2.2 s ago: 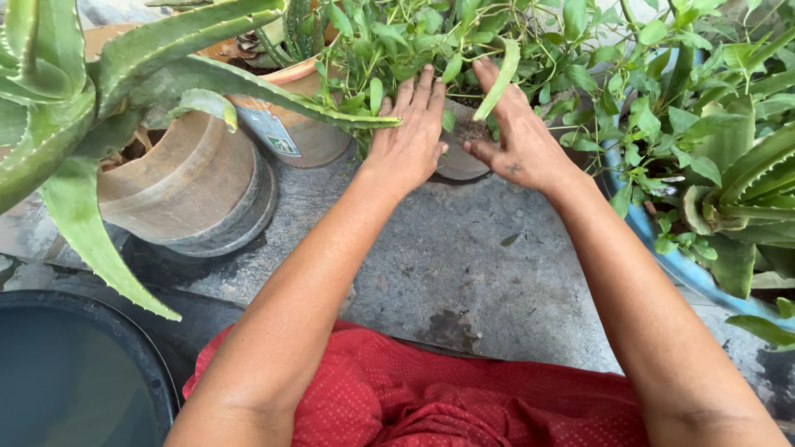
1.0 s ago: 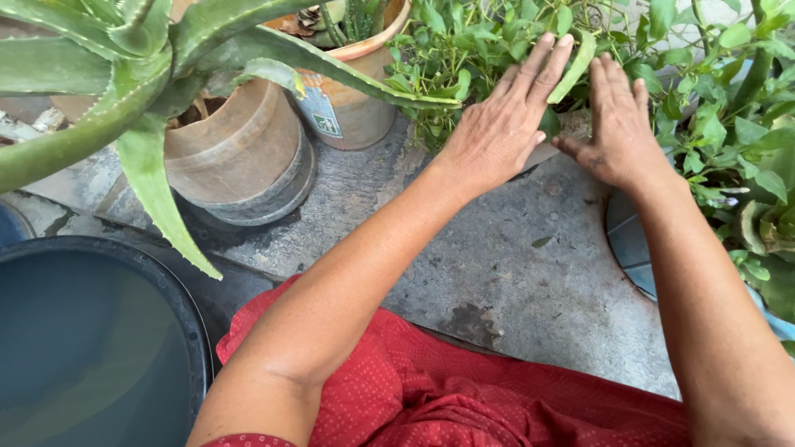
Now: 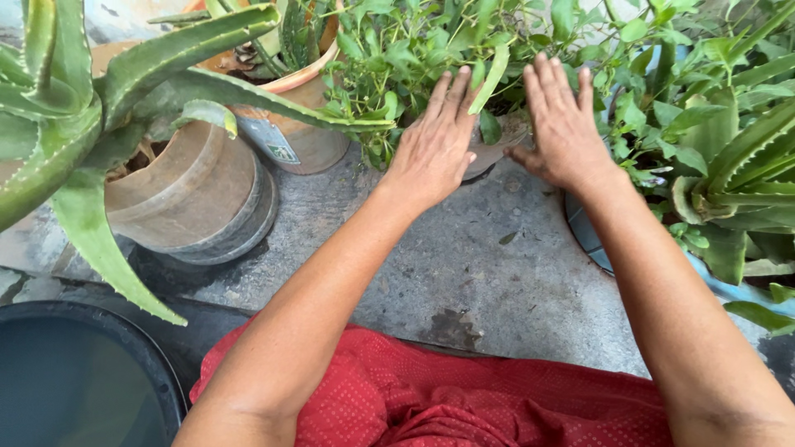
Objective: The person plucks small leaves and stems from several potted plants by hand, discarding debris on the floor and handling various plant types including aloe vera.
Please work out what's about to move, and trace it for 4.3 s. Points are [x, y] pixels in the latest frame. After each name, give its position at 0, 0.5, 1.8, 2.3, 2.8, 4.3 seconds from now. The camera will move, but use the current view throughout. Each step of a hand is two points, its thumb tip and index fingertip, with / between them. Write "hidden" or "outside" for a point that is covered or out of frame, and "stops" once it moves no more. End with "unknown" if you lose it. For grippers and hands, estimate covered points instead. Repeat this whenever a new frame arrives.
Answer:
long thin aloe leaf: [492, 77] [492, 77] [492, 77] [492, 77] [492, 77] [457, 57]
left hand: [471, 154]/[473, 78] [457, 129]/[471, 59] [472, 159]/[455, 75] [476, 158]/[458, 74] [485, 123]/[490, 49] [466, 65]/[452, 46]
right hand: [503, 153]/[524, 63] [497, 168]/[509, 84] [474, 165]/[496, 80] [479, 169]/[496, 80] [492, 132]/[523, 43] [508, 128]/[499, 91]

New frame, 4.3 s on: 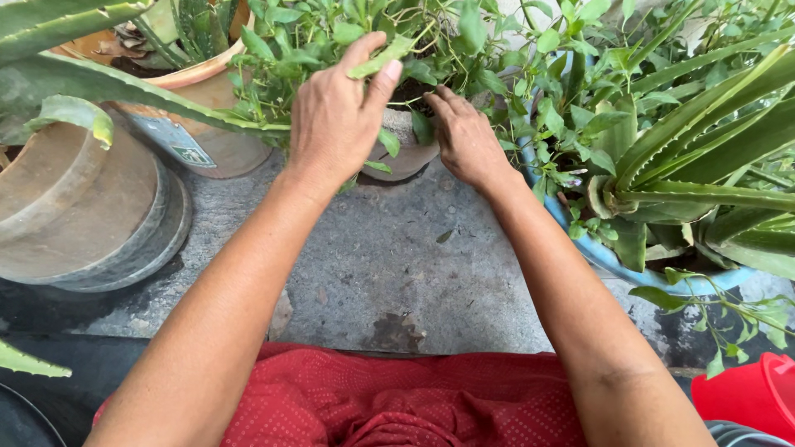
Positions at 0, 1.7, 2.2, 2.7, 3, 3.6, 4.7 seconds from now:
bunch of trailing leafy stems: [323, 43] [337, 94] [337, 153] stops
long thin aloe leaf: [383, 56] [408, 83] stops
left hand: [392, 65]/[377, 44] [324, 106]/[288, 98] unknown
right hand: [441, 127]/[431, 90] [426, 75]/[420, 28] unknown

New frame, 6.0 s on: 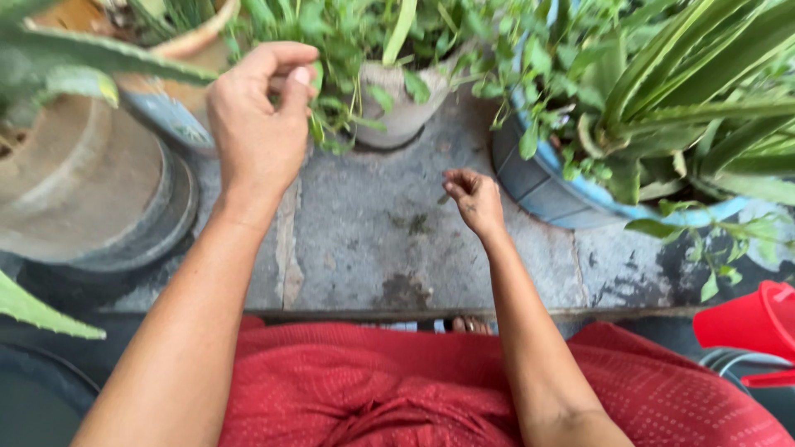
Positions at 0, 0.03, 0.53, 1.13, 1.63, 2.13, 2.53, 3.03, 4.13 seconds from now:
bunch of trailing leafy stems: [335, 50] [335, 50] outside [340, 44] [378, 57] [390, 62] [402, 49] [394, 25] [409, 12]
left hand: [304, 68]/[309, 48] [297, 59]/[300, 36] [343, 99]/[359, 74] [399, 135]/[404, 116] [441, 179]/[464, 129] [328, 166]/[311, 157] [398, 109]/[371, 58] [437, 105]/[402, 63] [319, 114]/[306, 104]
right hand: [448, 183]/[448, 173] [448, 172]/[448, 162] [438, 21]/outside outside [444, 50]/[413, 34] [478, 39]/[438, 37] [480, 42]/[439, 30] [462, 8]/[419, 12] [399, 57]/outside

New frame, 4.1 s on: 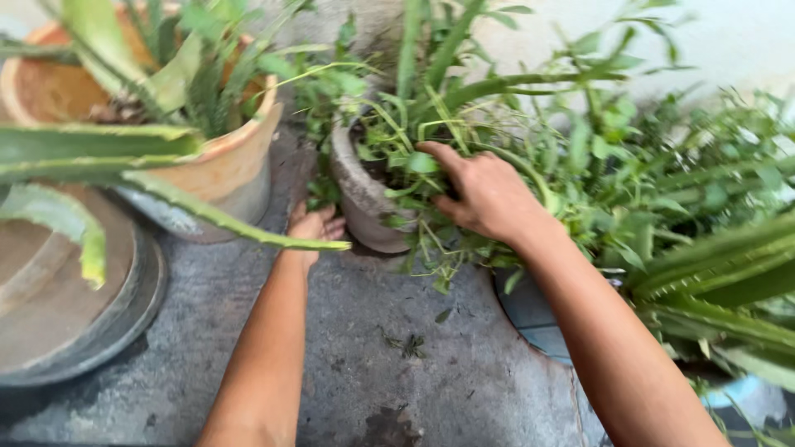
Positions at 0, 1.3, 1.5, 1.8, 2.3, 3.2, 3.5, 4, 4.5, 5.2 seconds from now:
bunch of trailing leafy stems: [460, 168] [436, 138] [405, 154] [393, 156] [415, 189] [418, 185] [389, 182] [388, 167] [399, 165] [438, 152]
left hand: [329, 210]/[316, 195] [449, 159]/[447, 148] [430, 127]/[423, 115] [440, 119]/[394, 60] [389, 66]/outside [369, 227]/[345, 201] [364, 285]/[345, 209] [357, 175]/[334, 169] [346, 171]/[334, 117] [455, 259]/[446, 245]
right hand: [439, 204]/[423, 141] [456, 230]/[456, 196] [477, 234]/[481, 180] [535, 223]/[535, 173] [601, 219]/[597, 157] [509, 267]/[486, 182] [427, 257]/[414, 213] [512, 211]/[519, 126] [572, 219]/[565, 186] [462, 231]/[455, 177]

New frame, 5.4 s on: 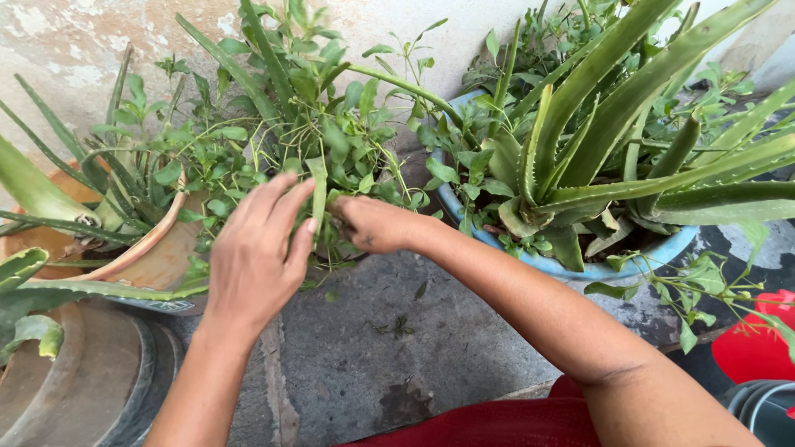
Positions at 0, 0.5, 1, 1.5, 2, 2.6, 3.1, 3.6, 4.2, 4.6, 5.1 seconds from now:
bunch of trailing leafy stems: [261, 174] [247, 173] [236, 183] [238, 185] [240, 185] [243, 186] [221, 185] [240, 192] [236, 197] [231, 198] [226, 192]
long thin aloe leaf: [318, 186] [318, 186] [269, 182] [265, 179] [266, 180] [257, 173] [236, 173] [269, 176] [178, 146] [171, 131] [170, 128]
left hand: [310, 224]/[308, 193] [315, 242]/[311, 220] [245, 223]/[251, 219] [234, 224]/[237, 223] [235, 222]/[240, 223] [209, 218]/[218, 219] [186, 205]/[192, 208] [345, 188]/[345, 173] [301, 186]/[281, 154] [289, 176]/[269, 174] [277, 176]/[266, 181]
right hand: [351, 231]/[330, 214] [428, 120]/[419, 111] [415, 166]/[398, 163] [402, 146]/[388, 133] [397, 234]/[408, 235] [389, 141]/[381, 153] [367, 191]/[349, 163] [302, 203]/[295, 183] [395, 174]/[363, 164] [352, 212]/[331, 204] [337, 205]/[340, 206]

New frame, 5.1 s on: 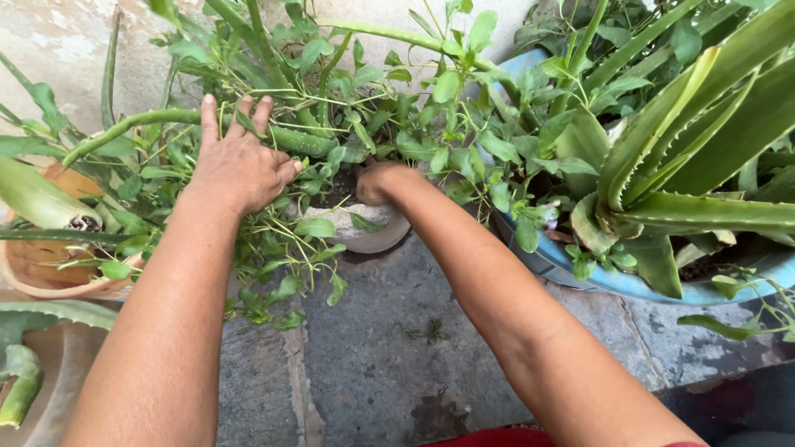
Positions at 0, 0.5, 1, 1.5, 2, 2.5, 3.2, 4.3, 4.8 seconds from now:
small plucked leaf: hidden hidden hidden hidden [381, 217] [412, 303] stops
left hand: [299, 166]/[287, 171] [298, 172]/[285, 175] [296, 175]/[284, 175] [298, 174]/[284, 175] [298, 173]/[286, 170] [296, 171]/[284, 170] [298, 172]/[279, 180] [296, 170]/[270, 180] [298, 169]/[273, 174]
right hand: [370, 192]/[373, 192] [377, 182]/[372, 178] [377, 189]/[359, 189] [359, 192]/[351, 194] [376, 207]/[368, 204] [409, 218]/[395, 221] [358, 174]/[351, 151] [382, 182]/[391, 181] [373, 201]/[366, 196]

